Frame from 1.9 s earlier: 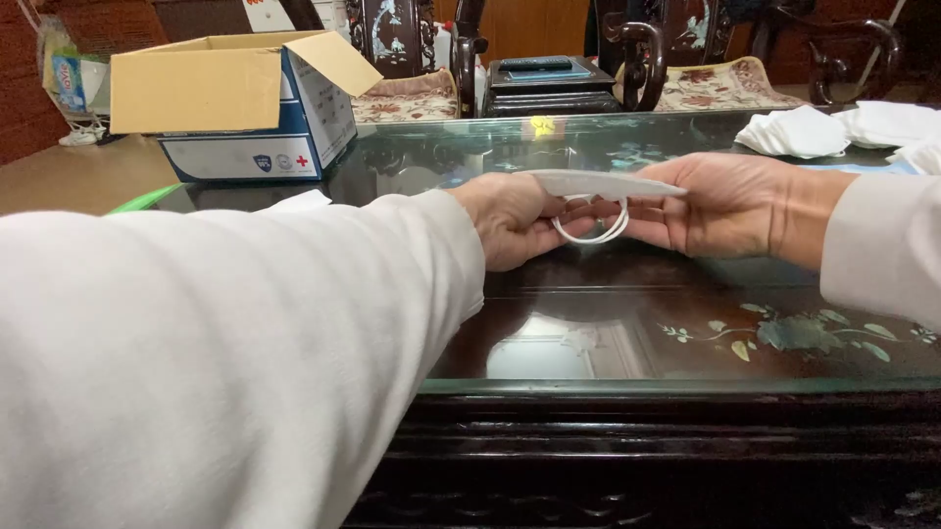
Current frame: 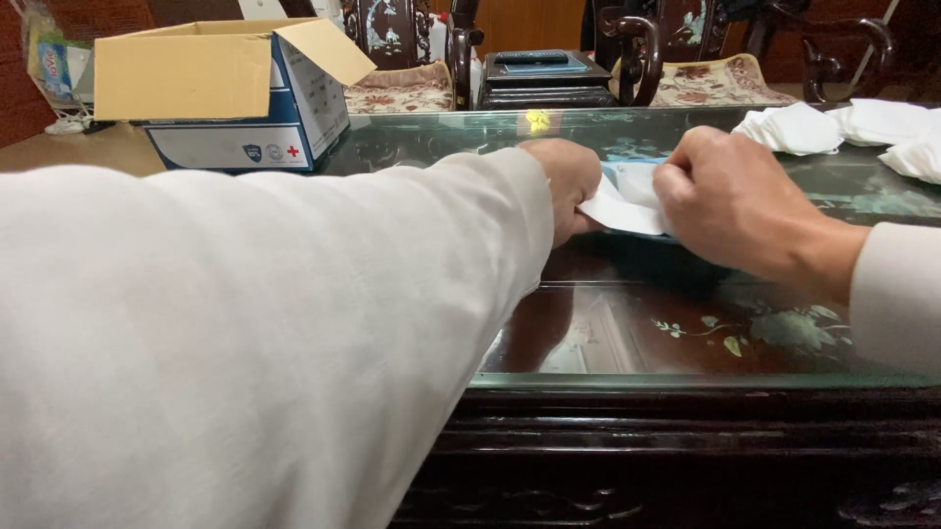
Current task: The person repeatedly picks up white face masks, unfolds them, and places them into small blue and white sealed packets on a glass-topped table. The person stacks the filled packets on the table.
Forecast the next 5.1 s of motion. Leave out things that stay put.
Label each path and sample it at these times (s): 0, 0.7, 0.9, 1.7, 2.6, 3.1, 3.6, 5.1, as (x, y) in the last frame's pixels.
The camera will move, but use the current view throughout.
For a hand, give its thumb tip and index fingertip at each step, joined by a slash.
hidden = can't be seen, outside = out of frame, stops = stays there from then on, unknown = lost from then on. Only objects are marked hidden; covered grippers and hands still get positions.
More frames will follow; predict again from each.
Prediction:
white folded face mask: (293, 192) (293, 192) (293, 192) (293, 192) (293, 192) (293, 192) hidden (588, 156)
blue and white mask packet: (654, 184) (677, 226) (681, 229) (680, 225) (683, 223) (814, 208) (821, 205) (822, 178)
left hand: (597, 233)/(573, 218) (634, 147)/(649, 171) (651, 206)/(636, 195) (596, 246)/(599, 235) (495, 231)/(500, 244) (502, 201)/(513, 188) (379, 177)/(373, 170) (561, 168)/(546, 187)
right hand: (671, 171)/(666, 208) (676, 166)/(658, 190) (681, 167)/(666, 161) (682, 179)/(652, 170) (690, 208)/(679, 186) (829, 193)/(832, 177) (838, 194)/(856, 165) (823, 150)/(884, 124)

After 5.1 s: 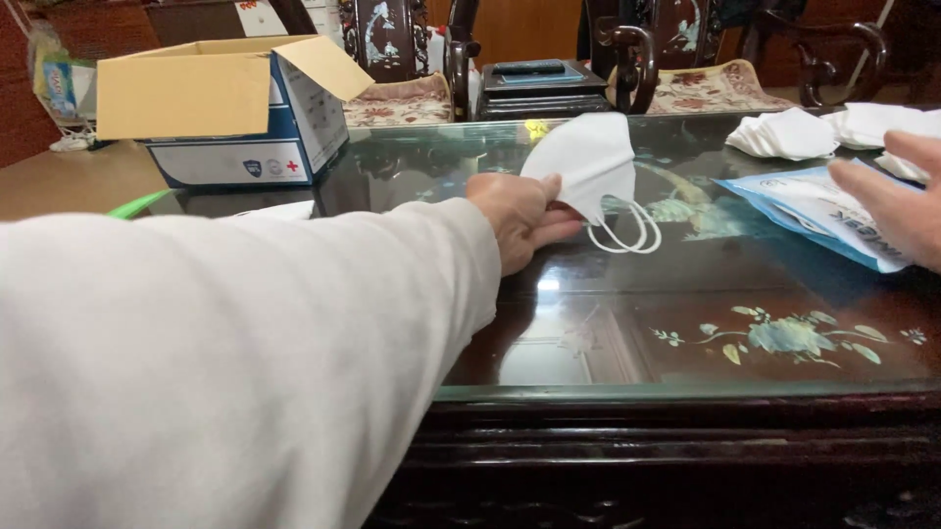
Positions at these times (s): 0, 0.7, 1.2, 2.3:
white folded face mask: (585, 165) (571, 157) (573, 149) (586, 209)
left hand: (558, 177)/(543, 196) (564, 191)/(575, 205) (561, 208)/(578, 198) (563, 197)/(558, 194)
right hand: (823, 153)/(884, 126) (584, 185)/(581, 192) (616, 176)/(592, 186) (811, 188)/(831, 174)

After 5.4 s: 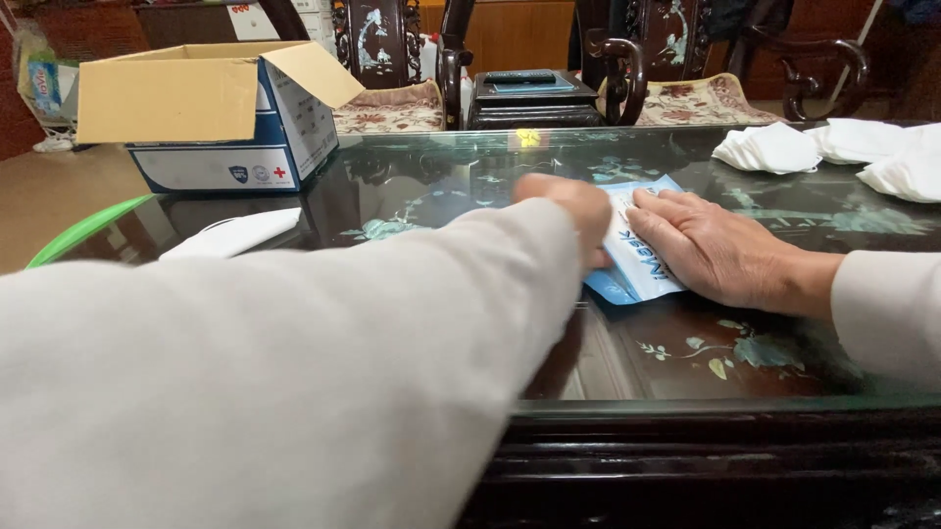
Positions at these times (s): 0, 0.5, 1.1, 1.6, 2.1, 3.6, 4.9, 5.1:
white folded face mask: (235, 235) (235, 235) (235, 235) (246, 238) (258, 217) (560, 215) (559, 199) (562, 196)
blue and white mask packet: (643, 242) (721, 225) (773, 220) (773, 223) (769, 222) hidden (810, 174) (810, 174)
left hand: (526, 236)/(550, 242) (513, 236)/(518, 225) (454, 217)/(467, 210) (236, 257)/(190, 254) (246, 237)/(217, 232) (549, 192)/(550, 211) (554, 196)/(555, 195) (550, 203)/(556, 206)
right hand: (633, 215)/(628, 198) (735, 208)/(732, 199) (792, 207)/(799, 193) (796, 209)/(801, 194) (792, 207)/(797, 195) (578, 206)/(579, 214) (583, 198)/(587, 193) (610, 171)/(613, 183)

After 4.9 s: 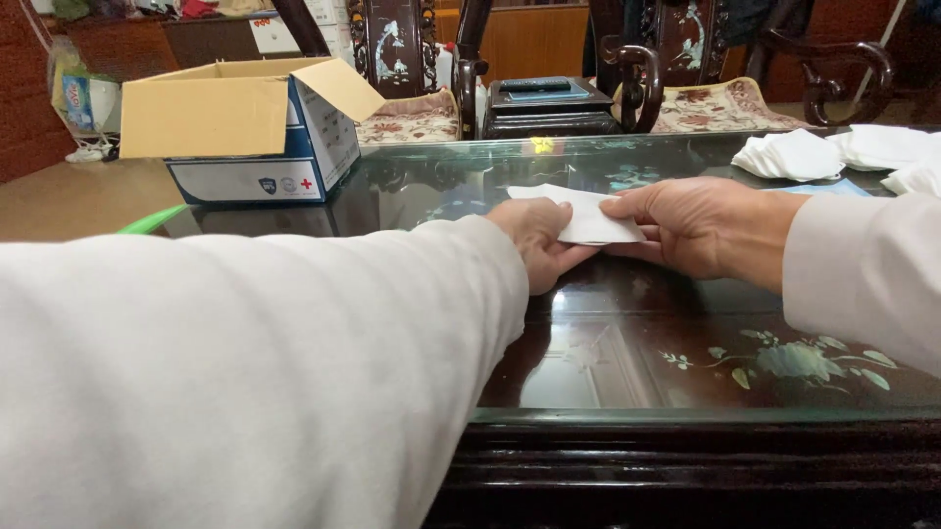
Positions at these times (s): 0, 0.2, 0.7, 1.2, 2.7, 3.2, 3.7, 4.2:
blue and white mask packet: (823, 190) (823, 190) (786, 224) (769, 220) (688, 249) (692, 253) (677, 249) (472, 71)
left hand: (570, 206)/(571, 205) (566, 213)/(571, 216) (582, 215)/(566, 224) (582, 222)/(571, 228) (678, 216)/(680, 217) (642, 246)/(648, 244) (635, 222)/(610, 216) (516, 154)/(498, 148)
right hand: (600, 209)/(603, 203) (627, 183)/(630, 194) (762, 208)/(805, 200) (761, 235)/(785, 237) (696, 187)/(697, 235) (701, 188)/(713, 245) (671, 219)/(656, 224) (729, 226)/(762, 225)

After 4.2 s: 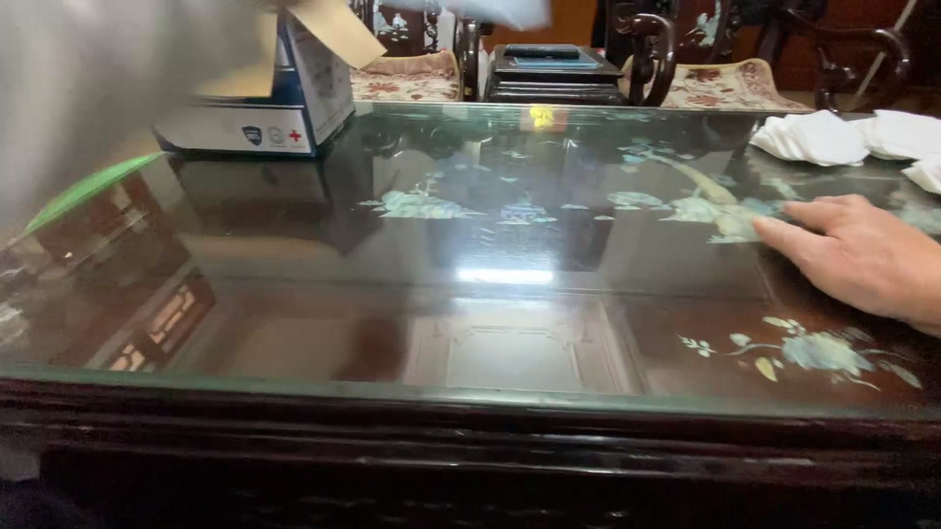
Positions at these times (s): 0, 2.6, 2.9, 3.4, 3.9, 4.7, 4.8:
stack of white face masks: (926, 175) (740, 142) (574, 134) (298, 186) (300, 187) (280, 189) (280, 189)
white folded face mask: hidden hidden hidden hidden hidden (396, 29) (497, 56)
left hand: (532, 116)/(510, 110) (704, 92)/(614, 138) (546, 152)/(525, 156) (303, 185)/(228, 184) (303, 186)/(207, 171) (379, 50)/(377, 62) (492, 39)/(470, 50)
right hand: (757, 212)/(788, 213) (777, 123)/(765, 121) (649, 125)/(644, 163) (763, 235)/(798, 219) (760, 232)/(794, 222) (806, 184)/(831, 166) (793, 138)/(772, 117)

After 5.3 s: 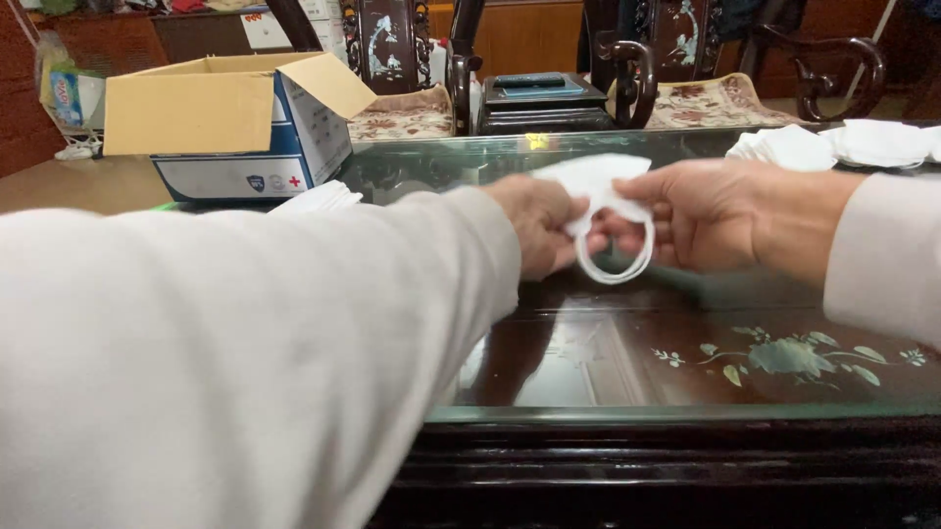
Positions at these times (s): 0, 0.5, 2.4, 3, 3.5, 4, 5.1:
white folded face mask: (595, 185) (600, 181) (595, 227) (628, 216) (628, 237) hidden hidden
blue and white mask packet: hidden hidden (871, 227) (765, 218) (665, 229) (675, 269) (670, 278)
left hand: (590, 200)/(595, 206) (575, 231)/(589, 232) (572, 222)/(581, 225) (599, 208)/(604, 216) (618, 246)/(610, 245) (632, 259)/(653, 256) (592, 270)/(586, 273)
right hand: (612, 198)/(611, 204) (634, 208)/(608, 221) (866, 182)/(890, 203) (780, 232)/(790, 248) (651, 227)/(656, 268) (664, 202)/(644, 229) (654, 225)/(632, 260)

